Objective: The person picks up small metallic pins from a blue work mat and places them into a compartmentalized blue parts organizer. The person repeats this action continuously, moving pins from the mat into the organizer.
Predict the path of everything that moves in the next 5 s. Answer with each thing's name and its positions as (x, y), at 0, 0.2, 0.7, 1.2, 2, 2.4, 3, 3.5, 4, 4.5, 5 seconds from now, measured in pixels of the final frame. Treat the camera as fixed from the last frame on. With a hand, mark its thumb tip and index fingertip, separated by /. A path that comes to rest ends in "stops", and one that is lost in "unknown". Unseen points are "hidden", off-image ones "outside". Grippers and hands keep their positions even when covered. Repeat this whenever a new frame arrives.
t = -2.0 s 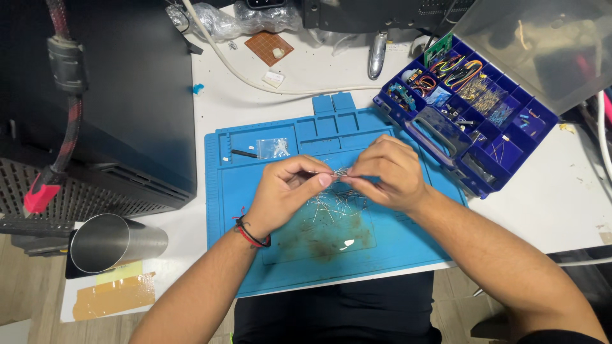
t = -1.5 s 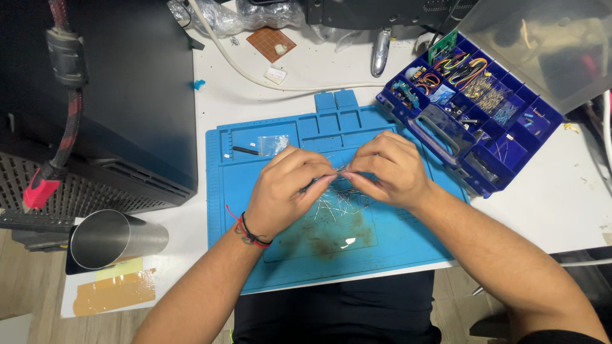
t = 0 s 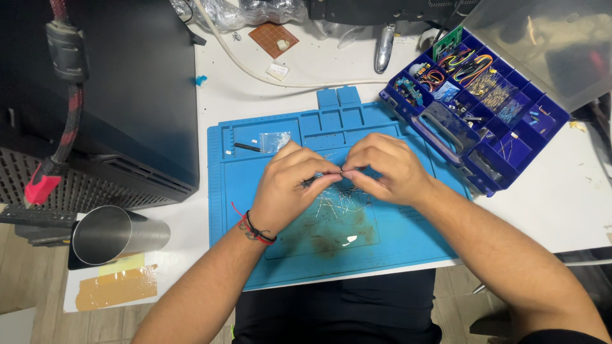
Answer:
small resistor with thin metal leads: (341, 173) (341, 171) (339, 170) (344, 172) (386, 119) (515, 70) hidden hidden hidden hidden hidden
left hand: (338, 174)/(339, 170) (339, 174)/(337, 167) (334, 172)/(334, 165) (340, 177)/(340, 171) (331, 166)/(333, 146) (325, 157)/(332, 160) (322, 152)/(326, 155) (319, 150)/(319, 137) (323, 154)/(322, 142) (332, 174)/(334, 161) (330, 174)/(334, 164)
right hand: (344, 170)/(343, 169) (344, 170)/(341, 162) (341, 172)/(344, 168) (347, 169)/(348, 168) (406, 118)/(396, 121) (541, 68)/(521, 65) (582, 37)/outside (371, 152)/(376, 145) (353, 167)/(358, 164) (344, 163)/(344, 161) (343, 162)/(344, 161)

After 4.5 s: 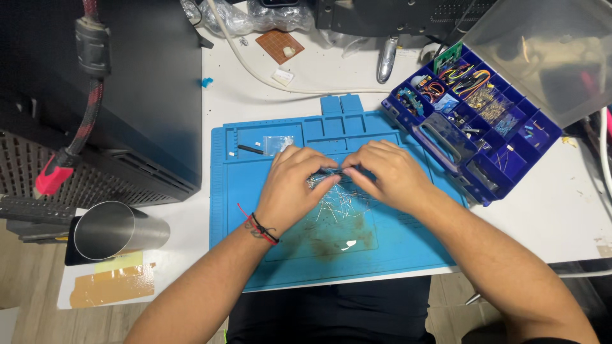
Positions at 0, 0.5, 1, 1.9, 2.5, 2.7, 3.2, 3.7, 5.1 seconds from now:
small resistor with thin metal leads: (337, 169) (341, 169) (345, 172) (349, 177) (347, 178) stops
left hand: (334, 179)/(337, 166) (332, 178)/(336, 168) (337, 175)/(340, 170) (339, 181)/(346, 176) (340, 179)/(342, 176) (340, 179)/(340, 176) (342, 180)/(340, 180) stops
right hand: (346, 168)/(346, 167) (345, 167)/(347, 166) (348, 171)/(350, 171) (349, 177)/(352, 178) (350, 178)/(351, 174) (350, 176)/(353, 176) (349, 178)/(352, 178) stops

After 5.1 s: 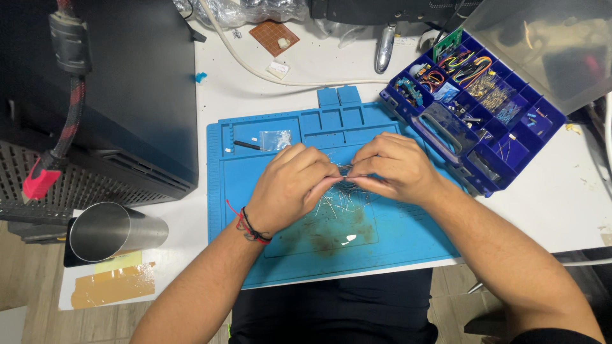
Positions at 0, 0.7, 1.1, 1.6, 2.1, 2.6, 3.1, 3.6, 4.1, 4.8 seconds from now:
small resistor with thin metal leads: (344, 177) (345, 178) (345, 172) (345, 171) (374, 150) (509, 79) hidden hidden hidden hidden
left hand: (338, 177)/(336, 176) (340, 179)/(343, 175) (336, 174)/(339, 171) (335, 172)/(338, 171) (334, 169)/(336, 167) (341, 171)/(338, 172) (335, 167)/(334, 169) (332, 164)/(334, 163) (335, 174)/(337, 154) (337, 170)/(341, 170)
right hand: (348, 175)/(349, 176) (347, 176)/(348, 177) (350, 172)/(352, 170) (350, 172)/(351, 169) (386, 146)/(377, 146) (522, 69)/(519, 71) (557, 58)/(584, 70) (380, 163)/(381, 159) (356, 162)/(366, 158) (346, 166)/(351, 166)

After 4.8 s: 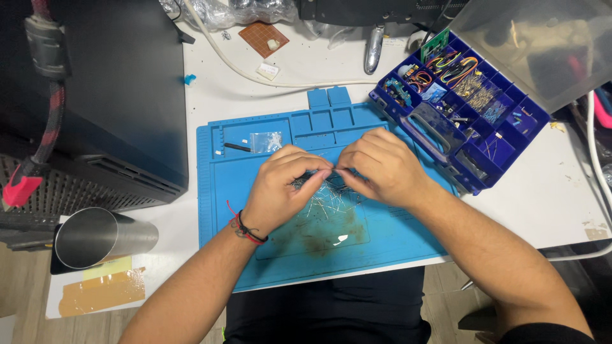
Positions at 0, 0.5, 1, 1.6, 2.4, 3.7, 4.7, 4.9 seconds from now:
small resistor with thin metal leads: (334, 169) (333, 171) (335, 167) (337, 171) (510, 63) hidden hidden hidden
left hand: (327, 170)/(331, 171) (327, 172)/(330, 170) (324, 170)/(327, 168) (328, 175)/(330, 173) (322, 162)/(325, 157) (289, 158)/(305, 151) (321, 168)/(323, 166) (322, 169)/(324, 170)
right hand: (336, 167)/(341, 166) (335, 168)/(339, 167) (345, 161)/(346, 163) (339, 163)/(340, 168) (525, 56)/(519, 57) (340, 167)/(344, 164) (331, 165)/(335, 165) (328, 168)/(334, 166)

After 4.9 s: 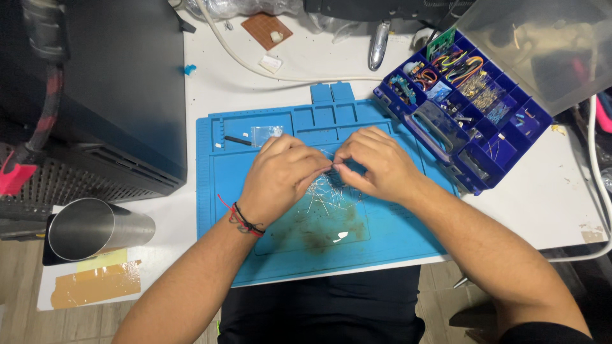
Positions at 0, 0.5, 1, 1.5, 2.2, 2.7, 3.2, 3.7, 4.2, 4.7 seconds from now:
small resistor with thin metal leads: (333, 164) (334, 166) (330, 159) (340, 157) (486, 71) hidden hidden hidden hidden hidden
right hand: (333, 164)/(338, 162) (334, 166)/(339, 165) (333, 162)/(334, 152) (344, 153)/(347, 153) (495, 73)/(493, 66) (497, 89)/(478, 63) (499, 92)/(480, 60) (497, 93)/(474, 61) (469, 88)/(458, 69) (375, 168)/(377, 166)

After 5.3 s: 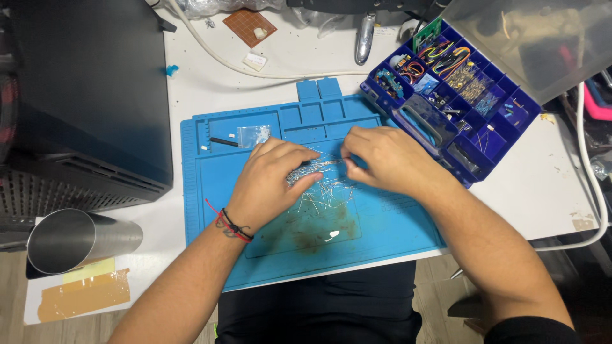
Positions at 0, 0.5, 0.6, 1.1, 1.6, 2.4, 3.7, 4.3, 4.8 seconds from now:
small resistor with thin metal leads: (340, 160) (323, 167) (322, 168) (320, 162) (477, 67) hidden hidden hidden hidden
left hand: (317, 174)/(317, 157) (316, 172)/(319, 163) (314, 172)/(317, 169) (312, 160)/(313, 162) (314, 160)/(310, 146) (313, 175)/(318, 169) (313, 195)/(310, 186) (316, 177)/(315, 174) (319, 173)/(323, 167)
right hand: (344, 159)/(350, 159) (329, 166)/(332, 165) (328, 165)/(327, 164) (325, 160)/(326, 161) (498, 70)/(484, 66) (397, 119)/(400, 119) (332, 180)/(337, 181) (326, 170)/(333, 169) (326, 164)/(321, 158)

